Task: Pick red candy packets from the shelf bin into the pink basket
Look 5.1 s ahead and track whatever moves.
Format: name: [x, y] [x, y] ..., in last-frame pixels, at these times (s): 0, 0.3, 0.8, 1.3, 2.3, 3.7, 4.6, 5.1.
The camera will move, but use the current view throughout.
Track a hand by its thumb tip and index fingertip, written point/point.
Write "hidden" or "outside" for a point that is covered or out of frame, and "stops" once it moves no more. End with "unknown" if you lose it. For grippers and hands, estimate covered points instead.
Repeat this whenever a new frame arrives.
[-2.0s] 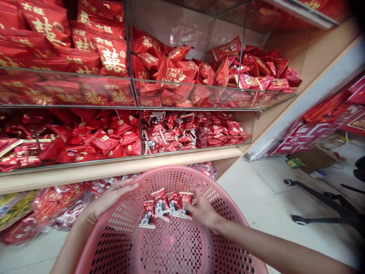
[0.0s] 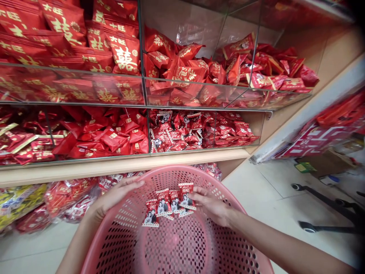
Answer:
pink perforated plastic basket: [174, 236] [174, 236] [173, 236] [173, 237] [173, 218] [173, 230] [174, 221] [173, 220]
red candy packet with couple print: [186, 196] [192, 201] [186, 199] [183, 201] stops
red candy packet with couple print: hidden hidden hidden hidden [174, 133] [176, 196] [172, 198] [172, 198]
right hand: [188, 196]/[192, 197] [191, 199]/[195, 201] [186, 194]/[189, 200] [164, 228]/[160, 225] [171, 136]/[174, 141] [181, 180]/[181, 186] [178, 139]/[177, 141] [167, 128]/[169, 134]

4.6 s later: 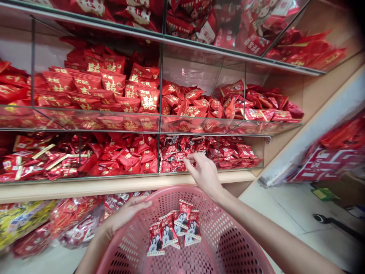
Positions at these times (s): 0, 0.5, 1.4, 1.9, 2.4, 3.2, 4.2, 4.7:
pink perforated plastic basket: [181, 248] [180, 246] [181, 257] [178, 257] [179, 258] [179, 258] [179, 250] [180, 239]
red candy packet with couple print: hidden [174, 151] [174, 210] [155, 233] [154, 230] [156, 228] stops
right hand: [186, 160]/[185, 162] [176, 149]/[178, 155] [189, 200]/[189, 205] [154, 221]/[154, 224] [155, 217]/[155, 216] [180, 226]/[181, 206] [179, 222]/[177, 203] [184, 161]/[185, 160]

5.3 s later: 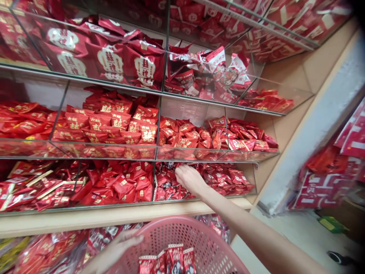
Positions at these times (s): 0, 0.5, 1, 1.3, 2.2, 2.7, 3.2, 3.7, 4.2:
pink perforated plastic basket: [178, 260] [179, 253] [179, 251] [180, 249] [181, 251] [176, 270] outside outside outside
red candy packet with couple print: hidden hidden hidden hidden hidden [190, 170] [190, 244] [175, 268] [161, 265]
left hand: [144, 237]/[148, 233] [143, 238]/[144, 232] [142, 237]/[146, 230] [142, 236]/[144, 230] [139, 233]/[140, 232] [143, 236]/[145, 233] [145, 237]/[146, 234] [147, 237]/[150, 235] [148, 238]/[152, 236]
right hand: [178, 175]/[177, 177] [182, 177]/[178, 177] [181, 180]/[175, 178] [181, 180]/[180, 180] [183, 181]/[184, 182] [190, 172]/[190, 176] [197, 228]/[202, 240] [182, 253]/[183, 249] [163, 240]/[160, 246]

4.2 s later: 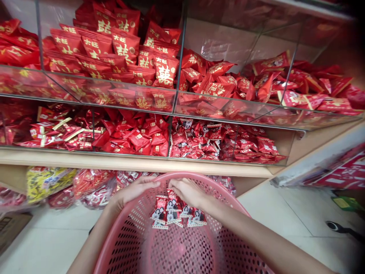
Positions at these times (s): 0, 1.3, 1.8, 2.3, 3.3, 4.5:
pink perforated plastic basket: [181, 240] [183, 226] [183, 221] [182, 223] [181, 231] [181, 231]
red candy packet with couple print: hidden [185, 150] [185, 148] [190, 145] [168, 192] [168, 189]
left hand: [162, 184]/[165, 183] [160, 184]/[163, 181] [160, 183]/[164, 182] [161, 184]/[164, 174] [159, 194]/[159, 192] [159, 194]/[156, 195]
right hand: [175, 187]/[172, 191] [194, 148]/[190, 146] [186, 144]/[185, 146] [199, 140]/[197, 144] [173, 180]/[174, 186] [178, 181]/[177, 189]

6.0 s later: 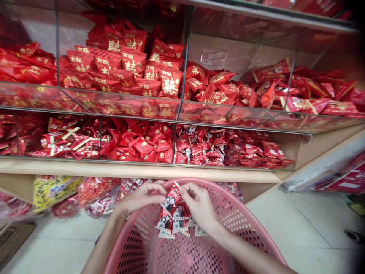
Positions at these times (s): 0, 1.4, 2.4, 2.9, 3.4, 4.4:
pink perforated plastic basket: [188, 244] [192, 247] [192, 238] [193, 235] [193, 236] [191, 247]
red candy packet with couple print: [172, 198] [206, 215] [209, 213] stops
red candy packet with couple print: hidden hidden hidden hidden [208, 141] [196, 212]
left hand: [165, 199]/[166, 198] [166, 191]/[161, 193] stops
right hand: [180, 187]/[179, 197] [215, 203]/[206, 202] [210, 174]/[209, 161] [199, 126]/[202, 127] [205, 124]/[203, 123] [199, 194]/[201, 202]

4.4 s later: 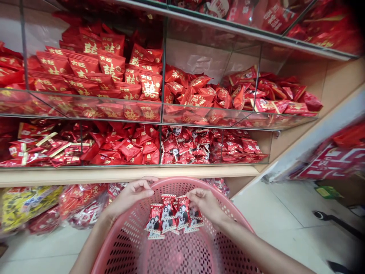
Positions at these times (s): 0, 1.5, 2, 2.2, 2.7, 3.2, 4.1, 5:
pink perforated plastic basket: [178, 244] [181, 235] [180, 238] [180, 238] [179, 243] [178, 244] [179, 245] [181, 235]
red candy packet with couple print: hidden [195, 154] [188, 157] [187, 155] [191, 178] [204, 209] [193, 204] [194, 204]
right hand: [186, 193]/[188, 200] [200, 157]/[197, 156] [192, 156]/[192, 159] [192, 152]/[193, 155] [206, 177]/[207, 183] [211, 213]/[215, 217] [194, 212]/[196, 219] [203, 189]/[202, 196]

